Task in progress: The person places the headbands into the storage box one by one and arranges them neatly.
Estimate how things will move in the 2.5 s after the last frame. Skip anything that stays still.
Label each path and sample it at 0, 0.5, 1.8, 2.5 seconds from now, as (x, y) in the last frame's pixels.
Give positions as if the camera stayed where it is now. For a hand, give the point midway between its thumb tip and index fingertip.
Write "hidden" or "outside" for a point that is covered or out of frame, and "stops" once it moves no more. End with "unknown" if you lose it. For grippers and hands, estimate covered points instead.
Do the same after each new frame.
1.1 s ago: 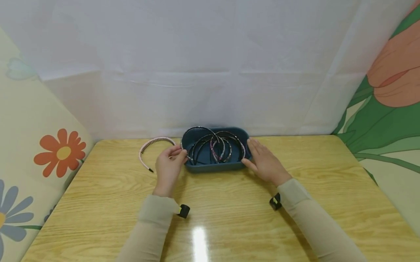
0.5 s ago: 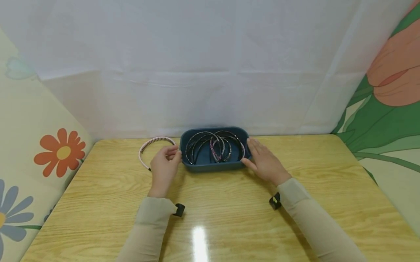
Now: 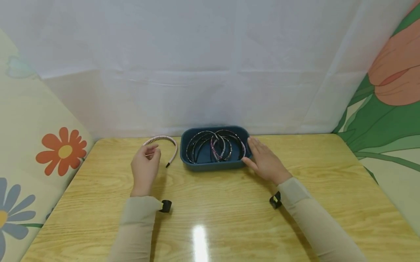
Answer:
left hand: (146, 147) (129, 155) (136, 168) (133, 165)

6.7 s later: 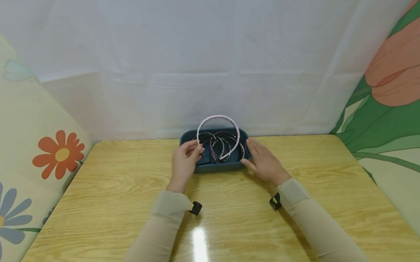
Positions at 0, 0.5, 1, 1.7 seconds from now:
pink toothed headband: (219, 117) (222, 123) (220, 128) (220, 129)

